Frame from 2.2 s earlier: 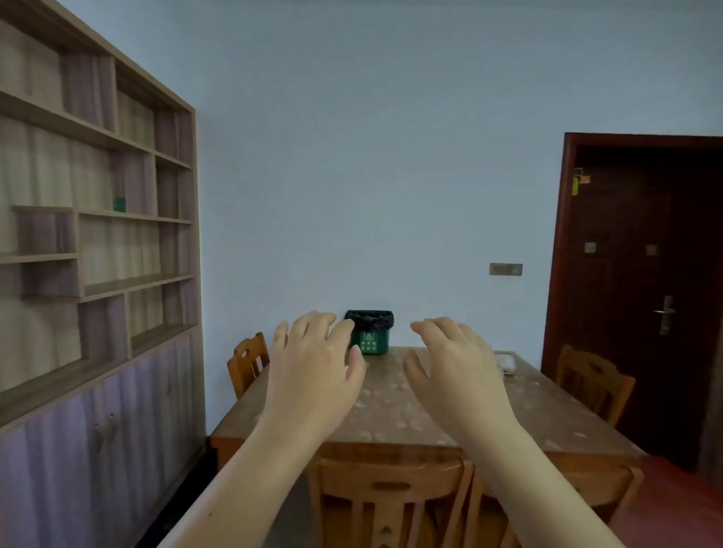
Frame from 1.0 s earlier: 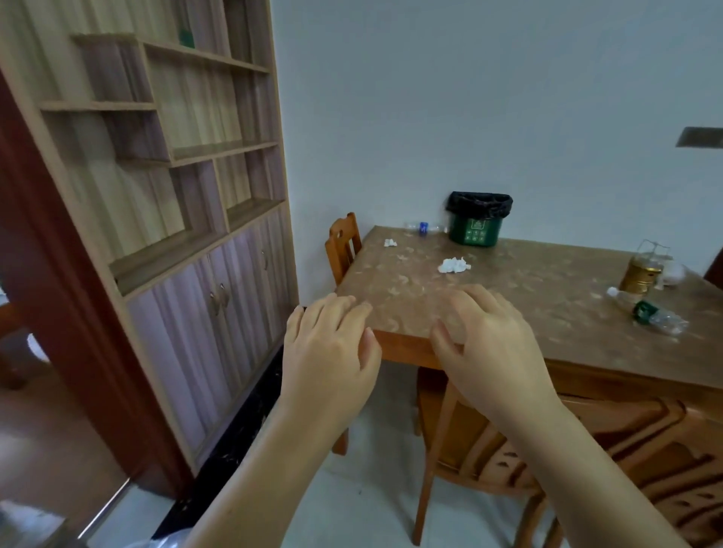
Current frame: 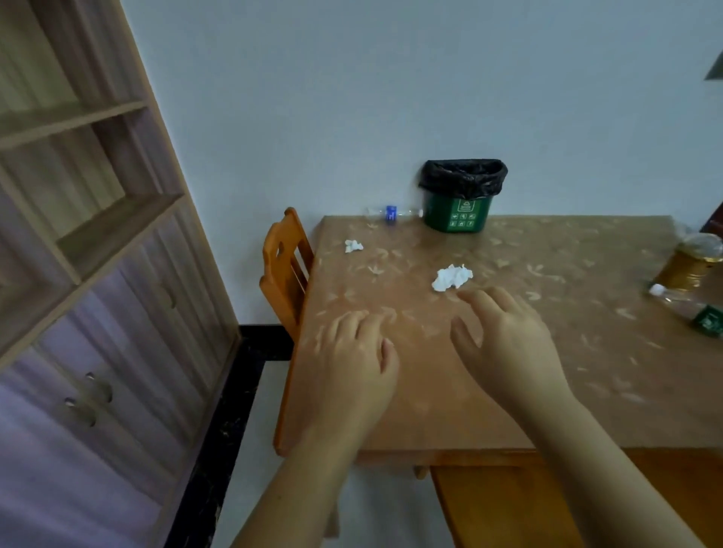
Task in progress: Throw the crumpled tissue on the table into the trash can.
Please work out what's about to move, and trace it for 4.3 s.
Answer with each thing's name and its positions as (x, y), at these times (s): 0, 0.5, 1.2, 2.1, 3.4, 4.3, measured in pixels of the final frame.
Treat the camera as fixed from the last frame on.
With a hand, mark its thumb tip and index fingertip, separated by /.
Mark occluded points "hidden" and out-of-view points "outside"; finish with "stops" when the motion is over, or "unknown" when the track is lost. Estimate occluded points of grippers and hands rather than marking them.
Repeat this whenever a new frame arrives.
crumpled white tissue: (439, 284) (439, 284) (439, 284) (439, 275) (388, 269) (172, 345)
crumpled white tissue: (451, 277) (451, 277) (451, 277) (457, 279) (418, 272) (223, 333)
left hand: (385, 340)/(384, 318) (407, 285)/(405, 281) (446, 274)/(447, 270) (435, 279)/(432, 273) (384, 274)/(386, 262) (174, 353)/(170, 345)
right hand: (459, 322)/(464, 298) (455, 281)/(462, 265) (483, 275)/(488, 268) (467, 280)/(471, 273) (426, 273)/(426, 264) (233, 326)/(229, 319)

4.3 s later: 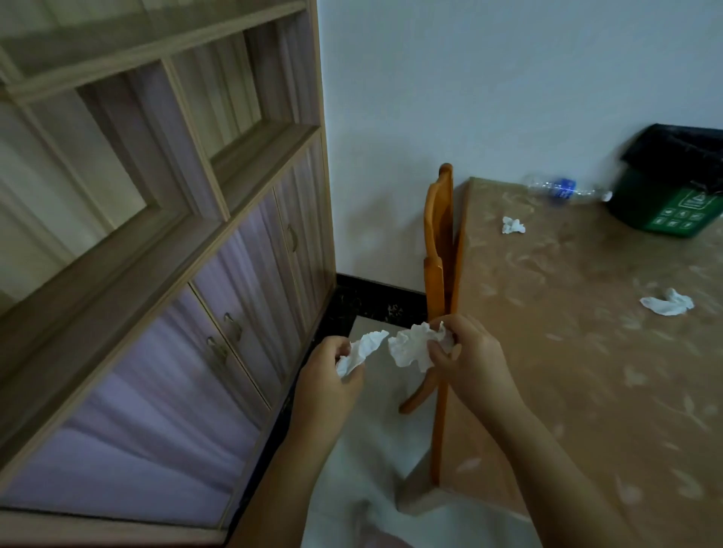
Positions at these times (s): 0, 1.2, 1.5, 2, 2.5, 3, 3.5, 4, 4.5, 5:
crumpled white tissue: (360, 351) (404, 129) (451, 123) (522, 113) (602, 106) (675, 112) (686, 133) hidden hidden hidden
crumpled white tissue: (416, 345) (430, 148) (473, 137) (538, 125) (608, 111) (701, 117) (698, 136) hidden hidden hidden
left hand: (359, 358)/(356, 348) (403, 138)/(403, 133) (449, 129)/(449, 128) (518, 118)/(519, 116) (598, 109)/(599, 107) (669, 114)/(671, 114) (694, 133)/(703, 128) (631, 140)/(640, 142) (546, 191)/(554, 198) (507, 220)/(516, 227)
right hand: (433, 342)/(430, 331) (441, 150)/(442, 145) (481, 141)/(485, 136) (546, 133)/(552, 127) (625, 126)/(618, 114) (717, 128)/(718, 128) outside (651, 162)/(671, 159) (556, 213)/(572, 208) (513, 232)/(528, 230)

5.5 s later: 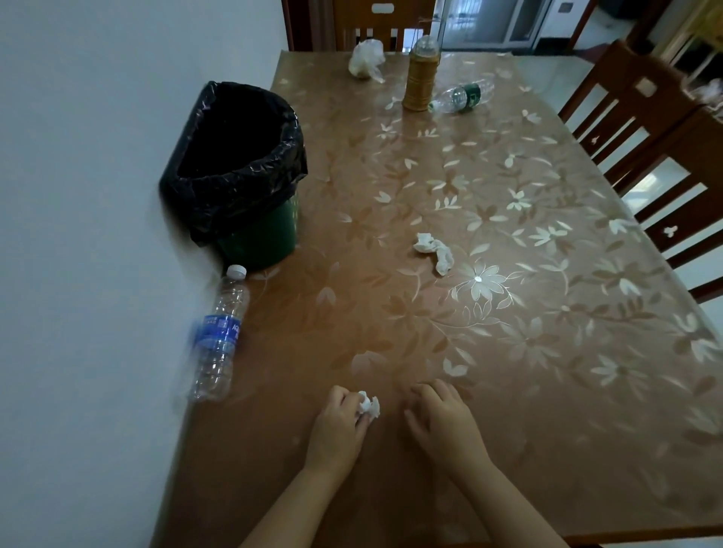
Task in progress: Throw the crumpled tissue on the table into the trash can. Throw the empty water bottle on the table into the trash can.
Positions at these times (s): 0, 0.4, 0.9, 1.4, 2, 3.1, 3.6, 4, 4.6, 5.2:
small crumpled white tissue: (367, 406) (391, 323) (393, 293) (381, 294) (320, 307) (220, 131) hidden hidden hidden hidden
twisted white tissue: (435, 251) (435, 251) (435, 251) (419, 258) (364, 262) (250, 130) hidden hidden hidden hidden
water bottle with blue label: (219, 333) (219, 333) (219, 333) (219, 333) (219, 333) (219, 333) (219, 333) (219, 333) (222, 331) (240, 339)
left hand: (366, 412)/(364, 399) (389, 326)/(389, 317) (394, 291)/(393, 285) (384, 292)/(382, 290) (326, 305)/(319, 294) (216, 127)/(205, 115) (234, 260)/(218, 241) (252, 376)/(232, 353) (236, 373)/(205, 342) (237, 389)/(208, 357)
right hand: (410, 418)/(412, 393) (429, 328)/(437, 301) (439, 266)/(450, 246) (434, 267)/(433, 261) (376, 270)/(376, 267) (262, 120)/(269, 111) (287, 218)/(292, 197) (320, 363)/(327, 336) (321, 381)/(331, 346) (320, 379)/(327, 344)

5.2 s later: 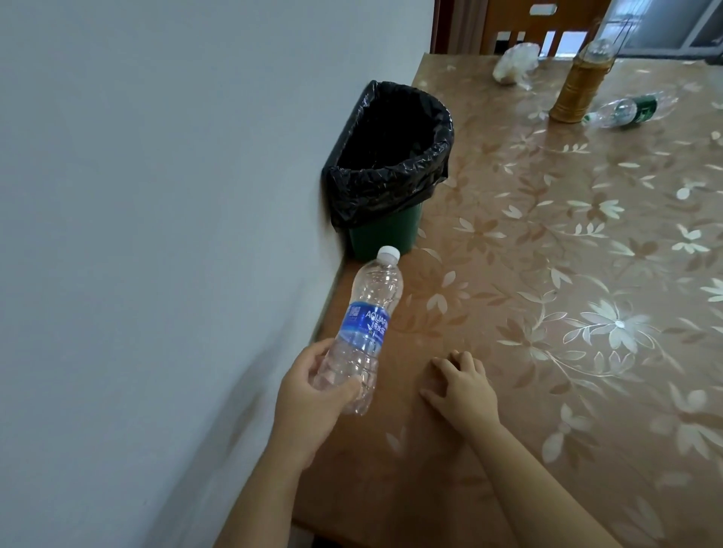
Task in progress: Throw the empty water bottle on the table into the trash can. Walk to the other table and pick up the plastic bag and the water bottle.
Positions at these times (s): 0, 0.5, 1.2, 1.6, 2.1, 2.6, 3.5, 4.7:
water bottle with blue label: (365, 327) (369, 177) (387, 154) (389, 159) (389, 159) hidden hidden hidden
left hand: (361, 374)/(342, 337) (372, 230)/(343, 195) (401, 156)/(366, 117) (418, 285)/(403, 253) (437, 419)/(429, 382) outside unknown
right hand: (421, 386)/(434, 352) (424, 367)/(435, 348) (429, 366)/(433, 342) (434, 369)/(437, 346) (494, 438)/(496, 403) outside unknown

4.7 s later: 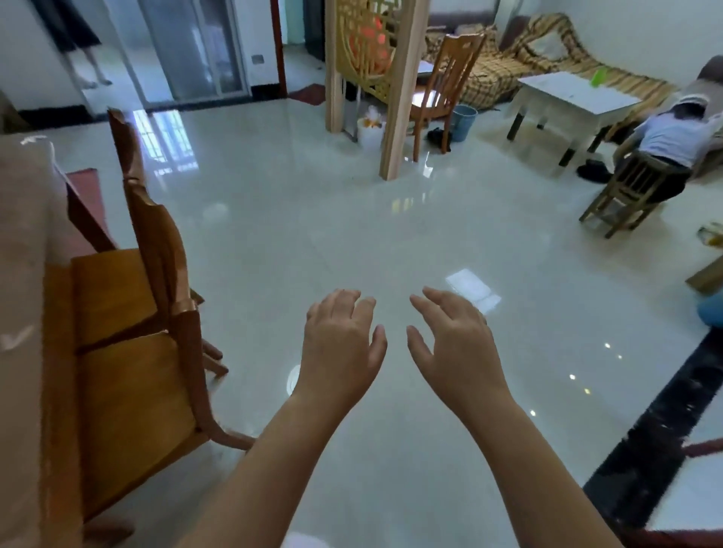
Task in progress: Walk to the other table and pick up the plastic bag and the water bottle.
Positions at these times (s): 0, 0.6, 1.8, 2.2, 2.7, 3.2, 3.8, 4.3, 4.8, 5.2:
left hand: (378, 324)/(366, 307) (264, 166)/(254, 157) (153, 65)/(142, 61) (91, 59)/(78, 56) (19, 33)/(8, 41) outside outside outside outside outside
right hand: (412, 329)/(417, 299) (287, 160)/(284, 144) (170, 57)/(162, 52) (103, 46)/(93, 43) (27, 30)/(13, 28) outside outside outside outside outside

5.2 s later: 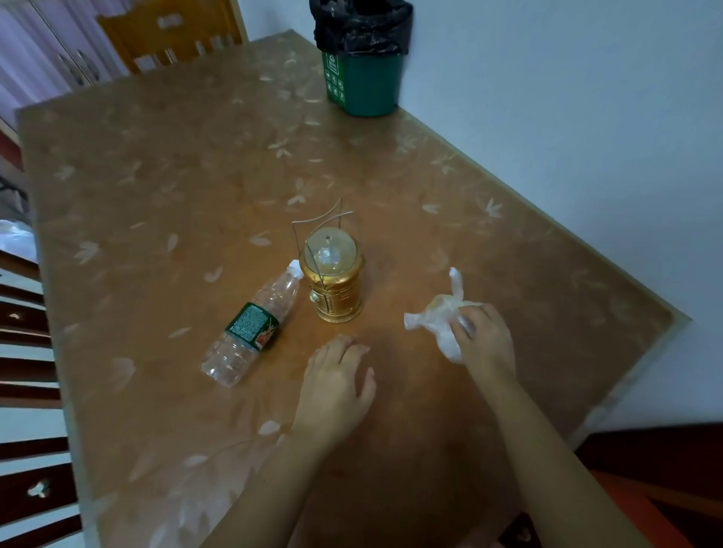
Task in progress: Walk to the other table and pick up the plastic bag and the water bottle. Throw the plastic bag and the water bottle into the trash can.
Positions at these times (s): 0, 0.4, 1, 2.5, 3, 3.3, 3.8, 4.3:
water bottle with green label: (252, 325) (252, 325) (251, 319) hidden hidden hidden outside outside
knotted clear plastic bag: (447, 322) (361, 345) (330, 349) outside hidden outside outside outside
left hand: (367, 372)/(365, 347) (274, 358)/(266, 342) (243, 349)/(225, 318) unknown
right hand: (458, 318)/(457, 314) (365, 338)/(367, 337) (324, 342)/(328, 328) outside unknown

